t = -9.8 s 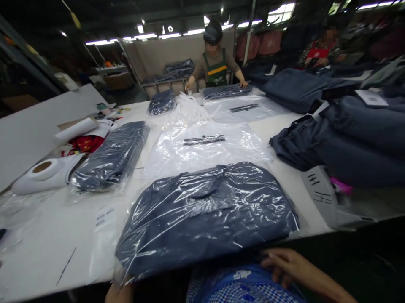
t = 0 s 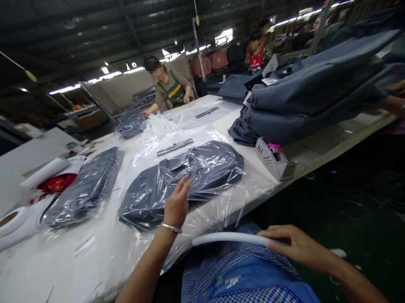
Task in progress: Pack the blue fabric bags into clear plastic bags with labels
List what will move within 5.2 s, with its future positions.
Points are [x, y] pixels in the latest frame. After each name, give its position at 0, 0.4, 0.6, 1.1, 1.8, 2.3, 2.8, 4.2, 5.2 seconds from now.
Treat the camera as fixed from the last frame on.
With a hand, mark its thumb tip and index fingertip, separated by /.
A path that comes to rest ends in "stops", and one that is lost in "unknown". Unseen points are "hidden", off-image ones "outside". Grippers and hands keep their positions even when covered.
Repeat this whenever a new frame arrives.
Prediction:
white foam strip: [266, 242] [239, 228] [225, 224] [196, 203] [194, 193] hidden hidden hidden hidden
left hand: [183, 193]/[193, 178] [184, 200]/[188, 179] [184, 203]/[191, 182] [176, 189]/[179, 187] [177, 190]/[179, 189] [180, 197]/[187, 188] [186, 209]/[193, 195] [150, 210]/[147, 196] [157, 221]/[161, 208]
right hand: [267, 245]/[254, 238] [219, 225]/[212, 216] [201, 231]/[194, 222] [186, 211]/[181, 206] [181, 201]/[176, 199] [189, 202]/[183, 202] [205, 211]/[190, 200] [223, 182]/[217, 166] [238, 178]/[228, 170]

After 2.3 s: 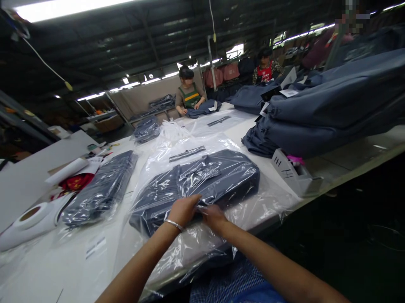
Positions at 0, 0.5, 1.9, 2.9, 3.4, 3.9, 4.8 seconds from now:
left hand: [194, 206]/[201, 197] [200, 219]/[207, 204] [163, 217]/[161, 202] [169, 230]/[174, 216] [168, 231]/[175, 217] [168, 230]/[175, 217] [138, 222]/[141, 218]
right hand: [202, 212]/[195, 211] [221, 224]/[206, 211] [239, 193]/[233, 176] [255, 191]/[244, 180] [245, 227]/[238, 228] [213, 182]/[214, 183] [214, 182]/[215, 184]

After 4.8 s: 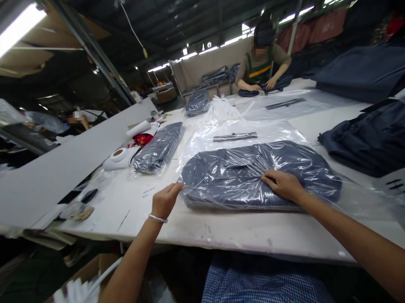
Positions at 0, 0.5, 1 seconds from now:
left hand: [181, 189]/[183, 186] [191, 180]/[186, 185] [184, 174]/[181, 176]

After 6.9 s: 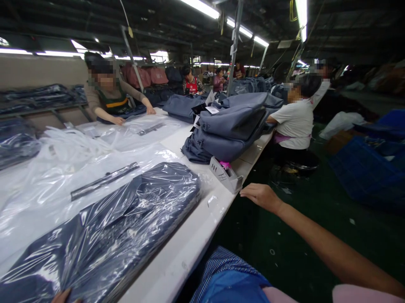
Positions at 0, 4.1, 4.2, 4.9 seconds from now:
right hand: [244, 196]/[240, 196] [218, 218]/[215, 218] [177, 241]/[175, 243] [59, 301]/[70, 288]

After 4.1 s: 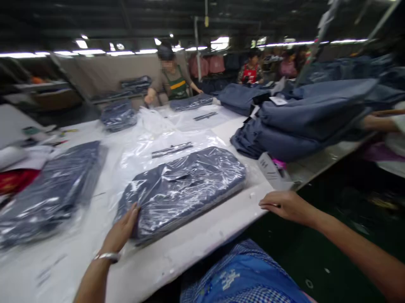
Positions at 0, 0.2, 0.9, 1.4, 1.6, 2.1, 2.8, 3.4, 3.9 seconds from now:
blue fabric bag in clear plastic wrap: [184, 189] [184, 189] [184, 189] [184, 189] [184, 189] [184, 189] [186, 188] [190, 184] [152, 141]
right hand: [262, 207]/[257, 207] [225, 209]/[222, 210] [145, 212]/[149, 208] [147, 207]/[149, 197] [144, 189]/[149, 187] [205, 215]/[203, 216] [207, 210]/[205, 200] [207, 187]/[200, 188] [209, 148]/[203, 140]

